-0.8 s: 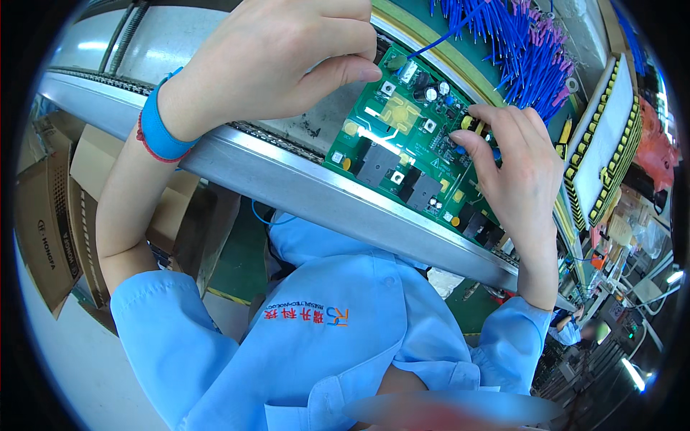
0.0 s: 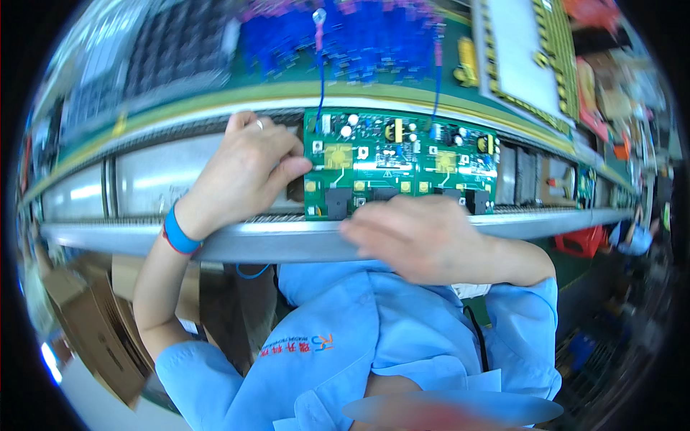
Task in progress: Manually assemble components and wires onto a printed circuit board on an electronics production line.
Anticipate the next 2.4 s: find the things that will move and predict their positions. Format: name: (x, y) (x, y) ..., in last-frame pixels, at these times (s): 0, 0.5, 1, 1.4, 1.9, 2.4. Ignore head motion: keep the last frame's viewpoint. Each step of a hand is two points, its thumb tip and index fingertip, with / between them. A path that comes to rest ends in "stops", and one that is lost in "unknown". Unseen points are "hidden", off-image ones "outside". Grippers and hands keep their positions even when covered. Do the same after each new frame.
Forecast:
green circuit board panel with blue wires: (404, 164) (511, 169) (563, 183) (590, 196) (577, 192) (524, 180)
left hand: (301, 167)/(291, 161) (418, 174)/(418, 164) (374, 171)/(376, 163) (162, 99)/(165, 91) (66, 227)/(60, 226) (62, 222)/(54, 219)
right hand: (370, 247)/(359, 226) (435, 205)/(438, 199) (504, 190)/(506, 185) (548, 187)/(549, 178) (544, 144)/(548, 133) (602, 277)/(592, 264)

